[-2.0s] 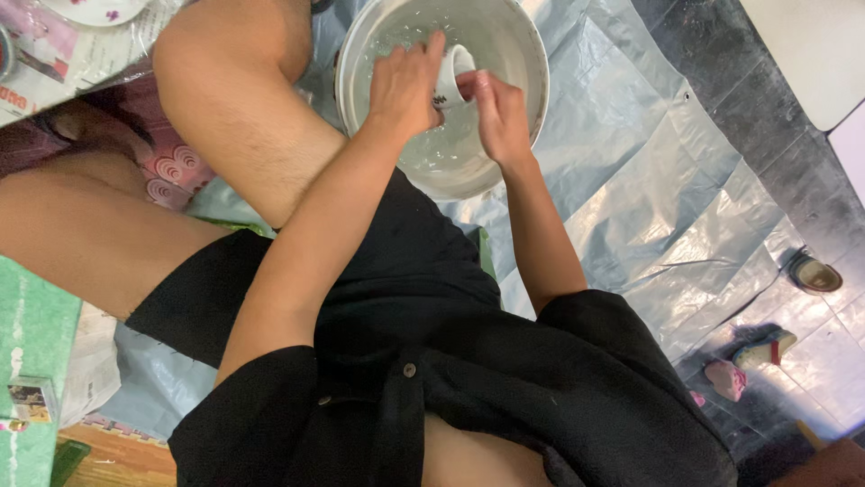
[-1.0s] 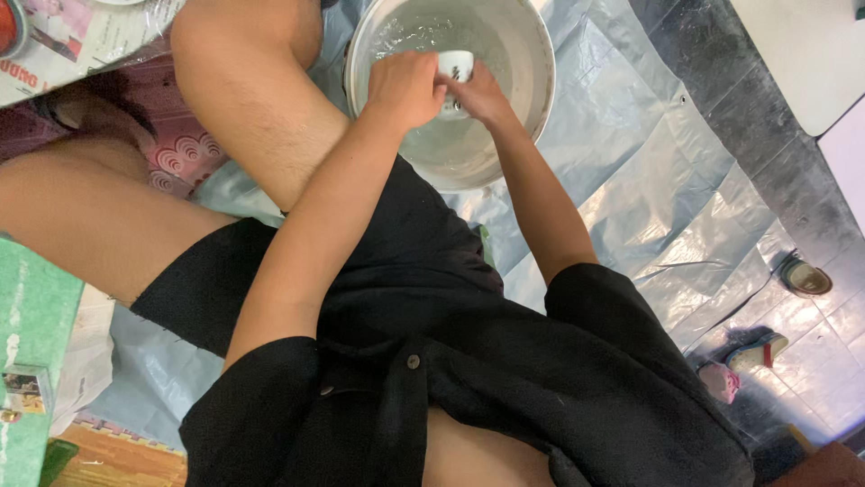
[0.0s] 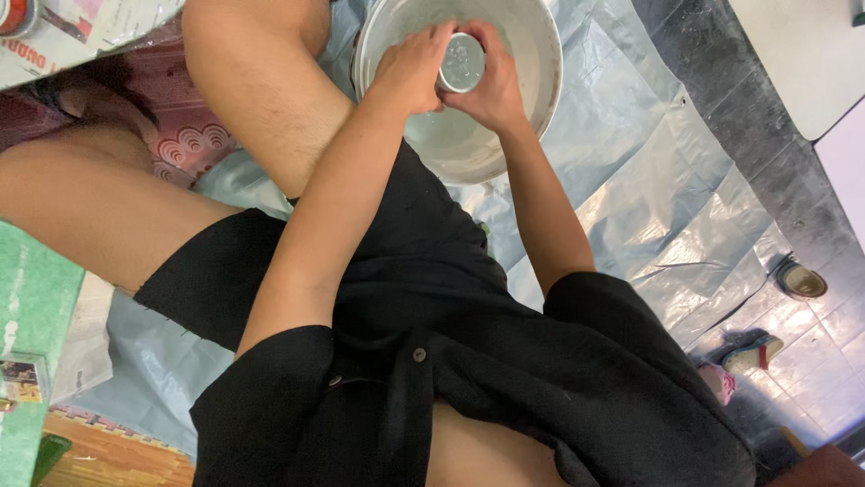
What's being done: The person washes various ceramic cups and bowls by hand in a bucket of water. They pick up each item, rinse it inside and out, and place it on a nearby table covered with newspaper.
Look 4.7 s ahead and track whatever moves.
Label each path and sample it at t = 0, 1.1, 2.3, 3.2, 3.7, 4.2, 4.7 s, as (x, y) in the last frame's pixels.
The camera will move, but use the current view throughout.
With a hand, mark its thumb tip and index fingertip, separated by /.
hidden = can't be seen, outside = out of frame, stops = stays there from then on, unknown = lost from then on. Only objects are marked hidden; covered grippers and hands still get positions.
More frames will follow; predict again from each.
white cup with black calligraphy: (461, 64) (487, 50) (456, 50) (460, 45) (453, 73) stops
left hand: (435, 105)/(451, 26) (459, 85)/(470, 30) (436, 91)/(430, 14) (450, 34)/(429, 10) (439, 38)/(426, 9) (439, 41)/(425, 11) (442, 54)/(423, 7)
right hand: (437, 87)/(460, 30) (457, 58)/(464, 89) (516, 58)/(490, 70) (451, 24)/(447, 43) (441, 56)/(451, 74) (446, 46)/(450, 63) (437, 68)/(457, 83)

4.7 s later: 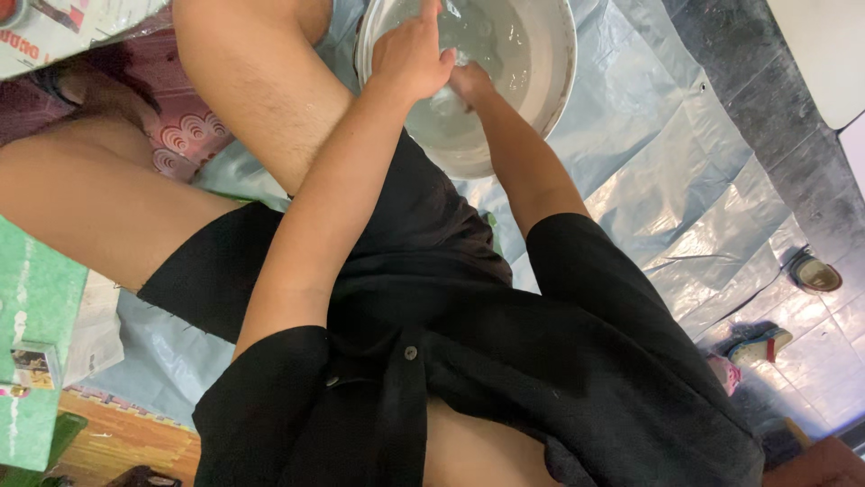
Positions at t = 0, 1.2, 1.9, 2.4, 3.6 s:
white cup with black calligraphy: (457, 74) (486, 64) (499, 49) (499, 65) (203, 186)
left hand: (449, 51)/(431, 0) (445, 29)/outside (448, 31)/outside (450, 40)/(438, 6) (307, 192)/(219, 81)
right hand: (440, 61)/(459, 77) (470, 72)/(495, 35) (474, 66)/(513, 20) (478, 72)/(511, 34) (486, 78)/(495, 33)

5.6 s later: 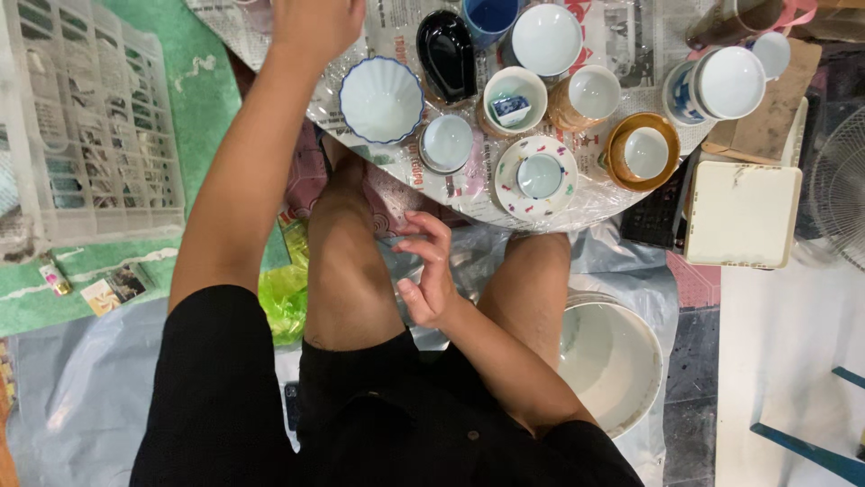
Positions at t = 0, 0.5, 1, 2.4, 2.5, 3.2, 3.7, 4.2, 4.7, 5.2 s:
pale green spouted bowl: hidden hidden hidden (640, 329) (628, 322) (623, 320) (624, 326) (653, 338) (629, 316) (605, 324)
right hand: (401, 280)/(406, 241) (402, 264)/(410, 232) (428, 238)/(432, 191) (633, 309)/(631, 304) (622, 303)/(620, 299) (634, 320)/(620, 322) (641, 329)/(630, 325) (669, 365)/(696, 353) (638, 327)/(647, 313) (609, 324)/(604, 319)

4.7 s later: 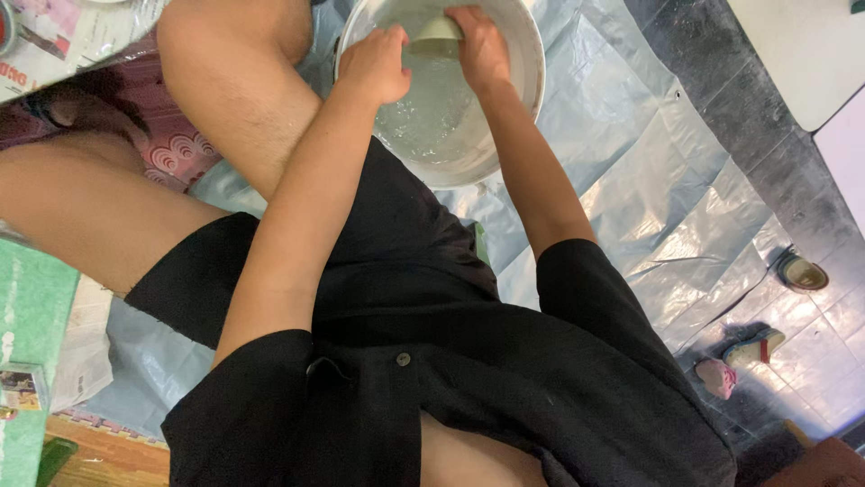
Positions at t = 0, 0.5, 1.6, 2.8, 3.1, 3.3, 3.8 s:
pale green spouted bowl: (435, 41) (442, 71) (436, 56) (437, 80) (437, 71) (433, 58) (434, 58)
left hand: (404, 73)/(399, 40) (408, 70)/(399, 42) (405, 37)/(401, 28) (406, 84)/(407, 64) (406, 76)/(391, 49) (418, 64)/(387, 29) (399, 56)/(399, 25)
right hand: (466, 36)/(451, 13) (457, 63)/(455, 61) (462, 31)/(461, 31) (455, 58)/(454, 44) (451, 64)/(449, 59) (446, 54)/(447, 52) (457, 61)/(450, 34)

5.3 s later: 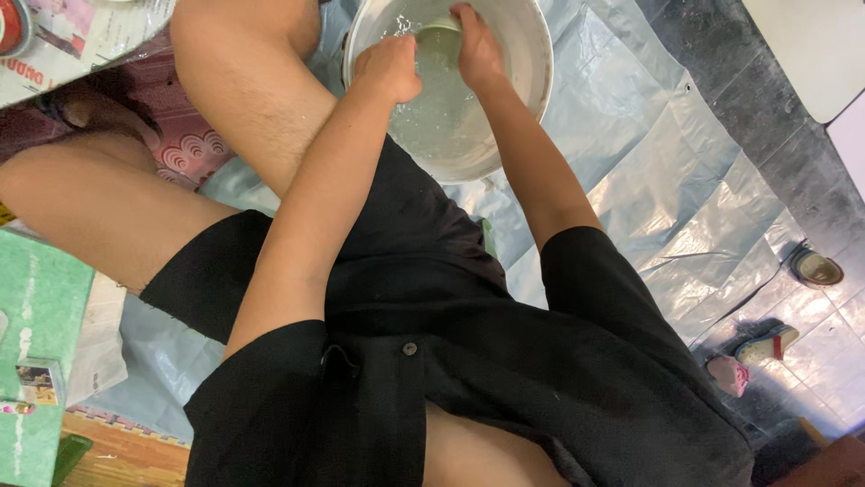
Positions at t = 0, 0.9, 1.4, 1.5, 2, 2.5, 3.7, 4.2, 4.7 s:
pale green spouted bowl: (438, 47) (432, 52) (434, 54) (435, 52) (477, 22) (481, 18) (468, 35) (465, 39) (453, 15)
left hand: (410, 81)/(407, 51) (400, 32)/(393, 6) (406, 26)/(394, 11) (403, 32)/(395, 10) (403, 72)/(403, 59) (410, 78)/(403, 62) (403, 86)/(408, 69) (411, 87)/(412, 72) (431, 50)/(436, 59)
right hand: (470, 36)/(454, 11) (459, 26)/(458, 32) (454, 35)/(453, 35) (460, 45)/(456, 35) (506, 40)/outside (506, 44)/outside (504, 55)/(506, 17) (500, 42)/(505, 10) (509, 47)/(505, 19)

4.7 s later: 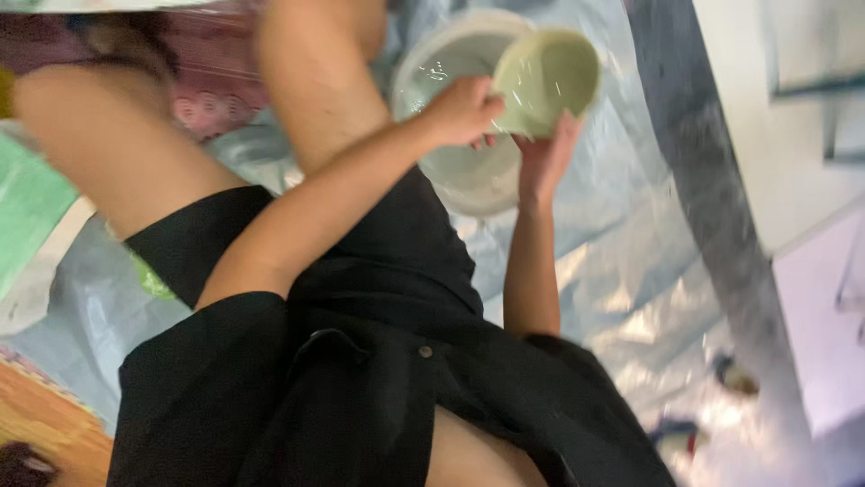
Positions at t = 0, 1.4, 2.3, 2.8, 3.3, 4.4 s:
pale green spouted bowl: (546, 82) outside outside outside outside hidden
white scalloped bowl with blue rim: hidden outside outside outside outside (509, 85)
left hand: (504, 100)/(503, 108) outside outside outside (77, 36)/outside (468, 112)/outside
right hand: (565, 121)/(566, 96) (164, 137)/(126, 88) (163, 127)/(128, 64) (164, 138)/(126, 78) (171, 146)/(130, 88) (507, 84)/(512, 66)

